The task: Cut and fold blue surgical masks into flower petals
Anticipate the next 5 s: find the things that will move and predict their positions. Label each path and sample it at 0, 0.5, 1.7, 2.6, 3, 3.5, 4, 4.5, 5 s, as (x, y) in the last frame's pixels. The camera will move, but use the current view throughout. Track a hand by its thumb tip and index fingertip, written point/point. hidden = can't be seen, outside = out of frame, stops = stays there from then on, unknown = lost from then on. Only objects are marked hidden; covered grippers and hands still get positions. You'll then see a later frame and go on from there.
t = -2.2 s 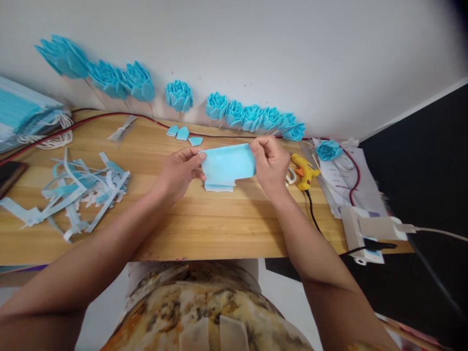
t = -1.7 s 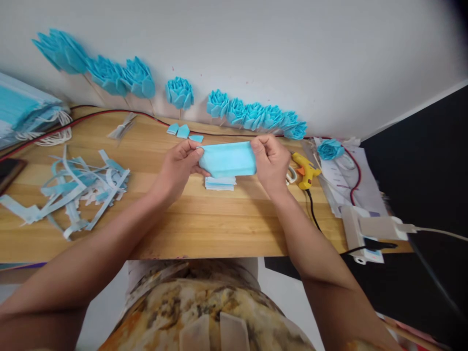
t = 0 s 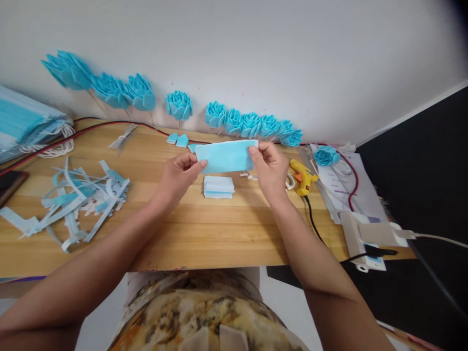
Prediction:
blue trimmed mask sheet: (226, 157) (229, 160) (229, 165) (212, 198) (216, 179) (202, 170) (210, 182) stops
left hand: (209, 161)/(198, 170) (210, 164)/(199, 174) (215, 165)/(203, 174) (222, 175)/(217, 174) (216, 166)/(211, 173) (195, 150)/(198, 155) (208, 164)/(204, 174) (219, 172)/(210, 171) (213, 168)/(207, 170)
right hand: (251, 147)/(250, 154) (255, 144)/(253, 154) (258, 146)/(253, 156) (225, 173)/(222, 178) (213, 178)/(216, 176) (197, 196)/(213, 203) (218, 170)/(224, 185) (220, 169)/(226, 184) (221, 168)/(224, 183)

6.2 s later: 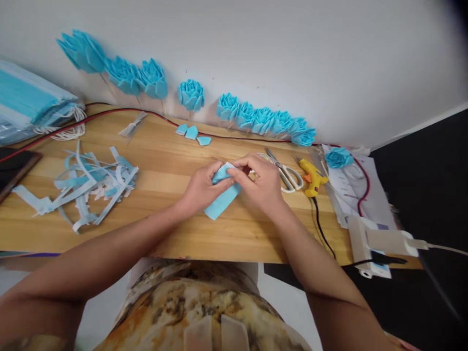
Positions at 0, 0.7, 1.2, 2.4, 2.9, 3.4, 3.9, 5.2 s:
blue trimmed mask sheet: (223, 191) (241, 169) (241, 177) (207, 160) (213, 172) (220, 182) (219, 188) (220, 189)
left hand: (236, 178)/(226, 179) (232, 175)/(220, 184) (233, 186)/(224, 186) (203, 136)/(207, 144) (212, 148)/(208, 158) (222, 161)/(218, 170) (233, 172)/(224, 171) (230, 173)/(221, 174)
right hand: (230, 168)/(231, 171) (262, 146)/(260, 150) (259, 149)/(257, 155) (209, 185)/(224, 196) (212, 179)/(221, 195) (229, 163)/(231, 173) (235, 166)/(232, 170) (233, 172)/(228, 174)

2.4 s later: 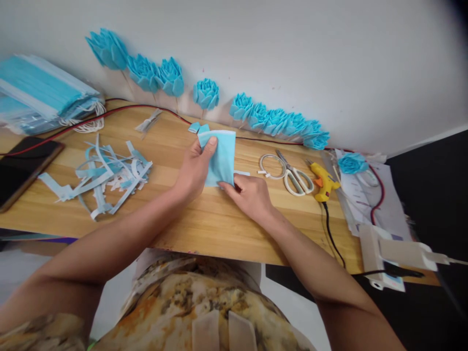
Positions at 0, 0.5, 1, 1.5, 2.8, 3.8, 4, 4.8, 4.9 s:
blue trimmed mask sheet: (220, 158) (227, 170) (232, 181) (231, 186) (232, 187) (234, 191) (235, 191) (248, 166) (250, 165)
left hand: (219, 134)/(222, 142) (227, 146)/(221, 156) (236, 160)/(231, 168) (246, 171)/(237, 170) (243, 171)/(233, 172) (244, 175)/(233, 177) (245, 179)/(233, 180) (244, 162)/(234, 163) (244, 164)/(236, 162)
right hand: (220, 182)/(234, 195) (226, 176)/(232, 193) (244, 162)/(244, 172) (248, 165)/(245, 169) (247, 170)/(240, 173) (241, 172)/(238, 172) (249, 167)/(245, 173) (271, 148)/(270, 166) (274, 148)/(271, 164)

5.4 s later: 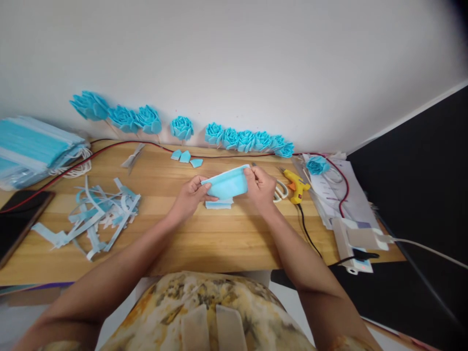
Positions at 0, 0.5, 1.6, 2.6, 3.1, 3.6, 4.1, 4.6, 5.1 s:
blue trimmed mask sheet: (227, 183) (230, 184) (209, 185) (212, 199) (231, 189) (217, 203) (199, 179) (198, 186) (205, 193)
left hand: (215, 184)/(208, 186) (219, 188)/(211, 192) (207, 176)/(207, 175) (218, 186)/(217, 190) (225, 204)/(217, 210) (222, 194)/(220, 194) (192, 167)/(197, 173) (194, 168)/(193, 179) (204, 174)/(203, 182)
right hand: (245, 169)/(246, 181) (248, 166)/(249, 178) (211, 196)/(212, 194) (218, 187)/(218, 183) (244, 167)/(242, 173) (220, 188)/(220, 185) (206, 198)/(215, 205) (202, 201)/(212, 209) (211, 191)/(214, 198)

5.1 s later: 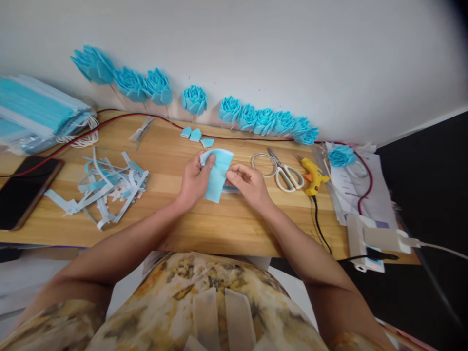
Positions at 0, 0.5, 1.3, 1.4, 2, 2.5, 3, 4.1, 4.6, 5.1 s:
blue trimmed mask sheet: (217, 175) (222, 181) (226, 195) (226, 195) (223, 182) (201, 158) (191, 149) (178, 143) (182, 144) (197, 144)
white-handled scissors: (283, 170) (283, 170) (283, 170) (283, 170) (283, 170) (283, 170) (281, 169) (223, 189) (223, 187) (231, 179)
left hand: (218, 153)/(215, 163) (226, 160)/(218, 171) (237, 184)/(231, 183) (238, 185)/(229, 186) (231, 168)/(221, 171) (206, 145)/(202, 148) (191, 134)/(188, 136) (174, 126)/(173, 132) (177, 130)/(178, 132) (207, 147)/(203, 138)
right hand: (224, 173)/(226, 181) (228, 170)/(233, 178) (228, 171)/(233, 179) (230, 171)/(234, 179) (236, 163)/(238, 177) (214, 195)/(220, 201) (288, 178)/(291, 170) (236, 185)/(213, 194) (233, 185)/(211, 190) (239, 180)/(217, 182)

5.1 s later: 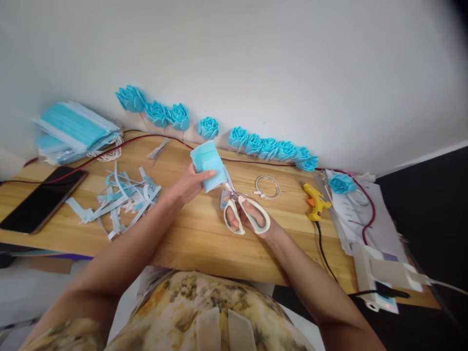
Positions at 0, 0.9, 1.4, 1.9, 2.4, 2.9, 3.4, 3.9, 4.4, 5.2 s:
blue trimmed mask sheet: (209, 166) (210, 162) (196, 157) (227, 184) (231, 198) (224, 208) (212, 189) (217, 201) (234, 188) (250, 186)
white-handled scissors: (238, 200) (244, 197) (259, 196) (290, 202) stops
left hand: (219, 170)/(215, 161) (222, 174)/(217, 166) (205, 158)/(200, 154) (234, 186)/(230, 182) (232, 181)/(230, 174) (231, 184)/(229, 188) (213, 162)/(211, 167) (225, 178)/(224, 182) (233, 181)/(233, 182) (233, 188)/(228, 194)
right hand: (245, 201)/(225, 201) (251, 196)/(230, 197) (251, 200)/(246, 191) (275, 188)/(275, 182) (238, 184)/(246, 196) (227, 193)/(236, 204) (223, 198)/(232, 208) (229, 196)/(228, 197) (242, 182)/(242, 190) (274, 170)/(269, 177)

